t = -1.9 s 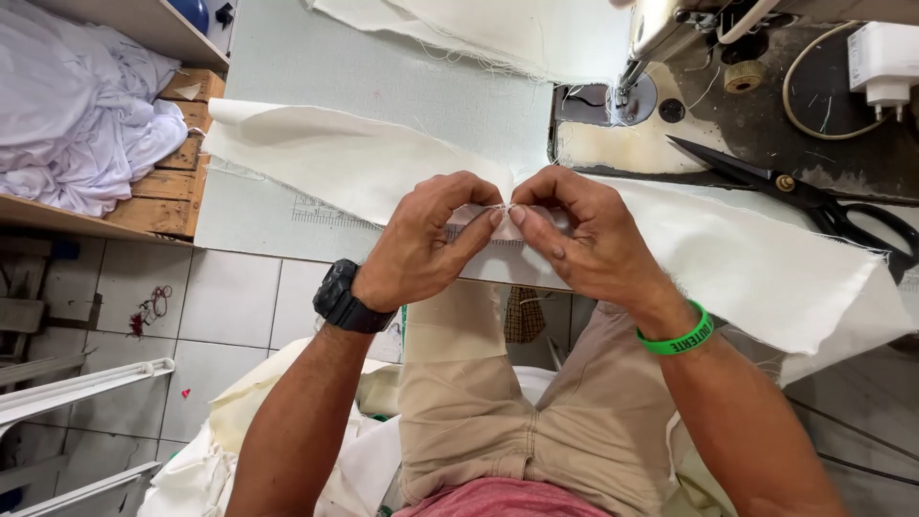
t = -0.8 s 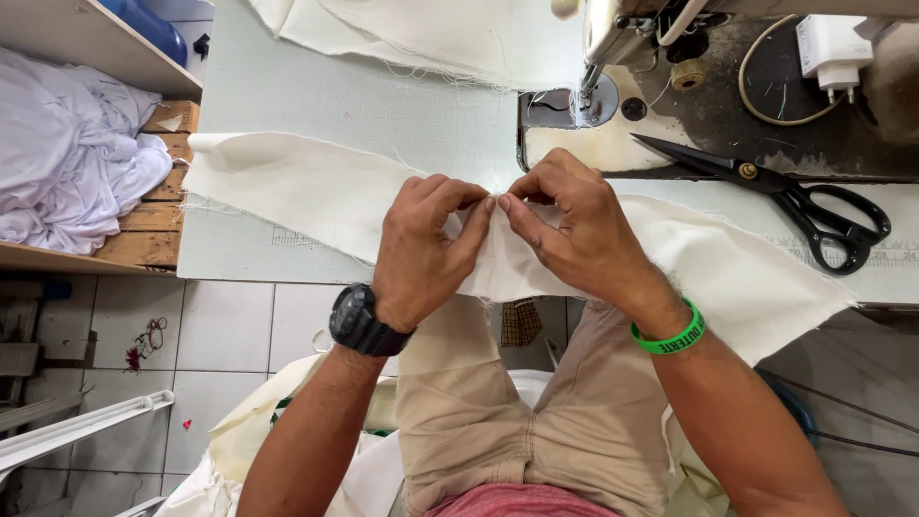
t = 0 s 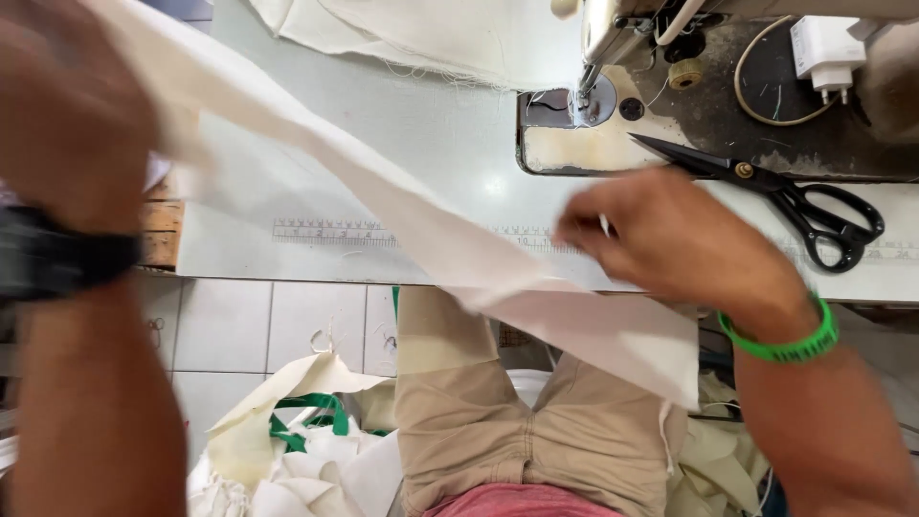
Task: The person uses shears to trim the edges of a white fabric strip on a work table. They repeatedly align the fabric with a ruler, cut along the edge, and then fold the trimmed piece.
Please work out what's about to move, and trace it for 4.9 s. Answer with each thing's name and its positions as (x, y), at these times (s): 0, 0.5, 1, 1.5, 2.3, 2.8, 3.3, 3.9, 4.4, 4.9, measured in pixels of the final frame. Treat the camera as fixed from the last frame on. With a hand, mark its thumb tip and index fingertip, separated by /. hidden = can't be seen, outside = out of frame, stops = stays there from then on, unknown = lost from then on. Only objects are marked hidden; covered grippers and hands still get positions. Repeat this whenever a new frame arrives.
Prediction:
long white fabric strip: (409, 215) (179, 202) (434, 217) (457, 274) (530, 273) (551, 199) (348, 144) (408, 202) (407, 214) (409, 211)
black tailor's shears: (762, 180) (762, 180) (762, 180) (762, 180) (762, 180) (762, 180) (762, 180) (762, 180) (762, 180) (772, 210)
left hand: (118, 19)/(121, 39) (415, 127)/(410, 118) (524, 273)/(522, 244) (364, 333)/(348, 351) (488, 344)/(411, 299) (469, 375)/(470, 343) (187, 103)/(190, 73) (544, 254)/(555, 201) (567, 265)/(578, 257) (566, 253)/(575, 243)
right hand: (557, 222)/(581, 234) (272, 57)/(210, 25) (544, 225)/(526, 204) (547, 229)/(545, 188) (592, 233)/(566, 196) unknown

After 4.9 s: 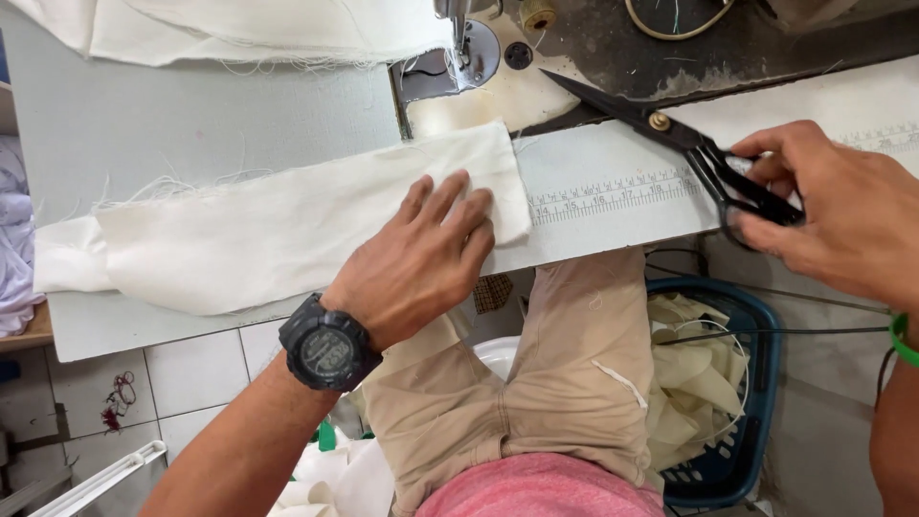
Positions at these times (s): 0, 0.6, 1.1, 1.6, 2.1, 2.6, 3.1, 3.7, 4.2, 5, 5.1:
long white fabric strip: (280, 233) (280, 233) (299, 237) (298, 240) (311, 233) (318, 235) (321, 233) (326, 233) (322, 234) stops
black tailor's shears: (678, 135) (648, 347) (611, 386) (598, 376) (591, 351) (595, 329) (586, 324) (577, 312) (576, 317) (581, 331) (577, 328)
left hand: (468, 237)/(476, 223) (476, 234)/(475, 235) (506, 234)/(485, 245) (523, 270)/(509, 239) (523, 270)/(514, 237) (522, 241)/(524, 228) (524, 251)/(528, 238) (514, 245)/(522, 245) (513, 246)/(515, 249) (509, 248)/(512, 256) (506, 249)/(508, 260)
right hand: (733, 219)/(750, 148) (695, 441)/(663, 374) (700, 451)/(620, 412) (692, 423)/(588, 382) (676, 404)/(569, 380) (698, 384)/(558, 366) (682, 367)/(557, 364) (665, 365)/(545, 355) (678, 369)/(543, 352) (680, 368)/(552, 370) (676, 374)/(547, 372)

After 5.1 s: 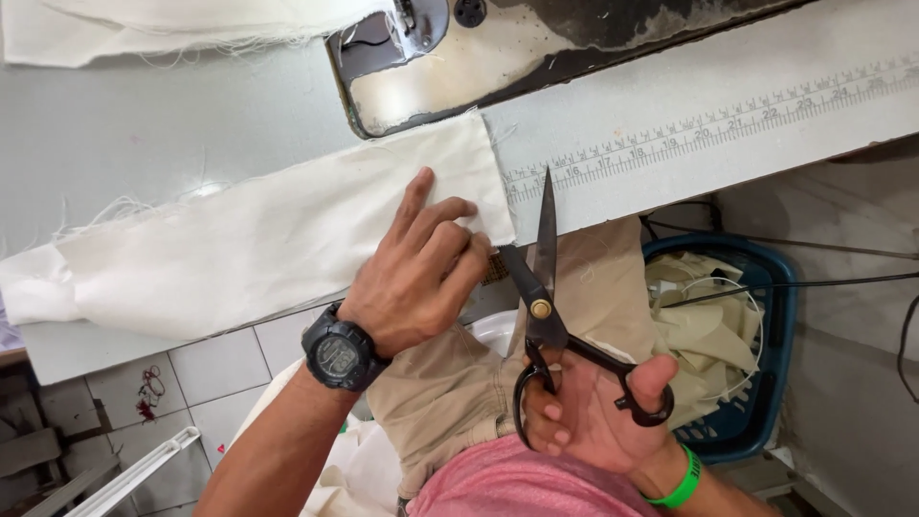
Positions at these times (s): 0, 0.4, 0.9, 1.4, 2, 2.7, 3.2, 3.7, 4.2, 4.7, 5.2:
long white fabric strip: (258, 246) (261, 247) (255, 247) (252, 243) (247, 242) (244, 263) (246, 269) (254, 274) (241, 267) stops
black tailor's shears: (549, 326) (546, 322) (555, 330) (574, 335) (594, 346) (592, 376) (594, 375) (592, 383) (606, 384) (612, 392) (618, 379)
left hand: (471, 241)/(475, 251) (470, 243)/(476, 251) (474, 243)/(477, 250) (483, 237)/(500, 191) (509, 296)/(508, 280) (485, 249)/(491, 297) (496, 251)/(512, 301) (495, 257)/(518, 310) (479, 253)/(488, 313) (482, 249)/(488, 299) (518, 312)/(488, 329)
right hand: (666, 363)/(530, 365) (663, 365)/(525, 356) (677, 381)/(531, 322) (700, 377)/(543, 322) (753, 370)/(565, 353) (734, 407)/(571, 355) (731, 421)/(569, 359) (728, 429)/(560, 378) (749, 400)/(576, 373) (751, 415)/(580, 371) (755, 415)/(585, 369)

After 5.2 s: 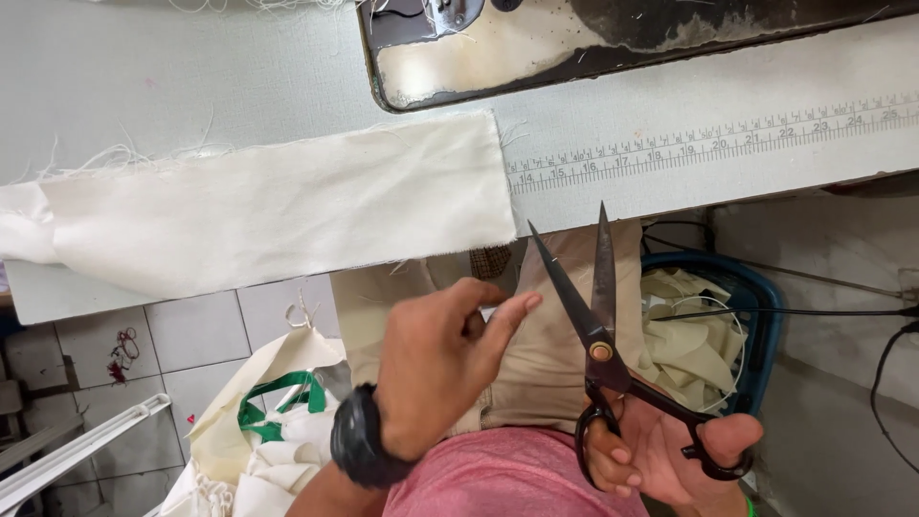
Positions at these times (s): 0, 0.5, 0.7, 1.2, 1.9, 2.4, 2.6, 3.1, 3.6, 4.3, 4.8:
long white fabric strip: (258, 210) (253, 214) (255, 215) (258, 208) (261, 209) (260, 213) (265, 213) (271, 217) stops
black tailor's shears: (610, 371) (617, 383) (606, 388) (593, 377) (583, 364) (583, 370) (577, 362) (583, 362) (570, 358) (585, 364) (591, 363)
left hand: (523, 290)/(491, 305) (479, 239)/(473, 240) (490, 237)/(469, 241) (497, 237)/(481, 243) (497, 270)/(528, 290) (505, 233)/(518, 285) (509, 234)/(518, 289) (512, 245)/(521, 302) (513, 244)/(523, 296) (512, 253)/(510, 300) (520, 274)/(498, 319)
right hand: (742, 414)/(578, 359) (744, 433)/(593, 358) (743, 437)/(583, 363) (727, 423)/(571, 365) (706, 416)/(557, 358) (697, 430)/(557, 350) (690, 424)/(552, 351) (704, 423)/(557, 351) (683, 426)/(554, 367) (721, 418)/(579, 363) (724, 402)/(564, 350)

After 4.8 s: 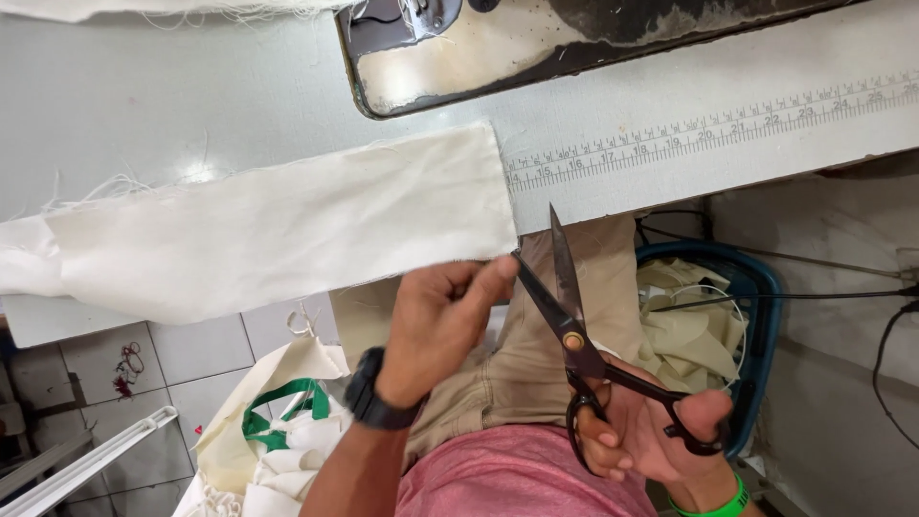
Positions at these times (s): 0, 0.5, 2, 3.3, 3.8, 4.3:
long white fabric strip: (258, 234) (263, 230) (274, 228) (271, 235) (265, 235) (284, 248)
black tailor's shears: (584, 359) (581, 346) (549, 355) (614, 381) (594, 370) (582, 368)
left hand: (508, 274)/(489, 319) (492, 248)/(497, 229) (488, 246)/(501, 242) (502, 241)/(500, 238) (507, 230)/(502, 224) (530, 191)/(522, 198)
right hand: (717, 393)/(559, 347) (708, 384)/(559, 343) (651, 404)/(515, 379) (727, 433)/(587, 381) (678, 440)/(580, 377) (665, 445)/(568, 383)

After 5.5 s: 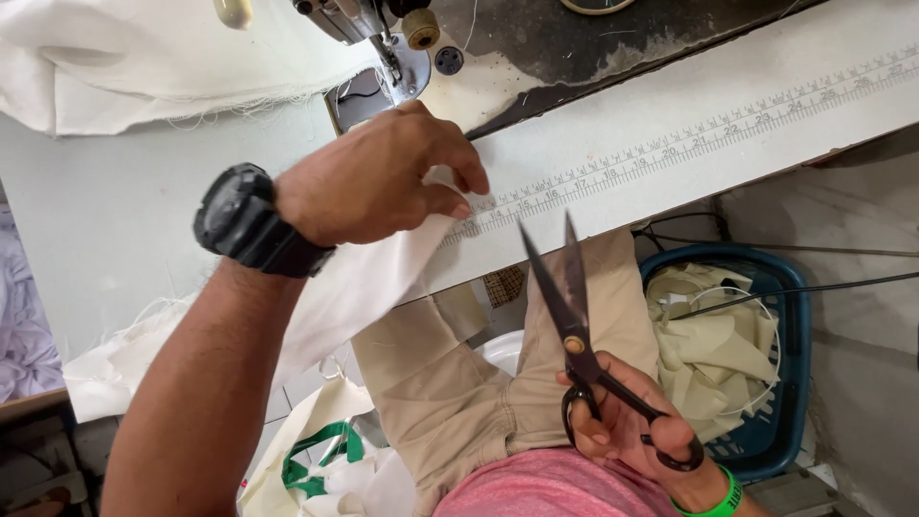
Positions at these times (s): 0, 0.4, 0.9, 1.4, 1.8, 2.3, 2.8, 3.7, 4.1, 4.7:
long white fabric strip: (323, 302) (308, 304) (315, 308) (318, 314) (337, 316) (350, 353) (368, 271) (364, 287) (404, 278) (425, 288)
black tailor's shears: (582, 362) (552, 360) (541, 355) (553, 356) (569, 352) (565, 333) (599, 324) (565, 331) (566, 321) (587, 323)
left hand: (472, 209)/(478, 197) (434, 211)/(440, 205) (445, 221)/(453, 212) (468, 241)/(487, 212) (485, 229)/(499, 170) (511, 271)/(522, 198) (479, 227)/(467, 211) (457, 217)/(447, 227) (359, 359)/(333, 374) (372, 358)/(342, 317)
right hand: (677, 423)/(560, 378) (636, 419)/(544, 377) (619, 416)/(536, 373) (651, 404)/(537, 367) (668, 399)/(548, 356) (673, 395)/(542, 344) (678, 400)/(583, 339) (636, 389)/(571, 362) (646, 347)/(568, 351) (678, 327)/(613, 341)

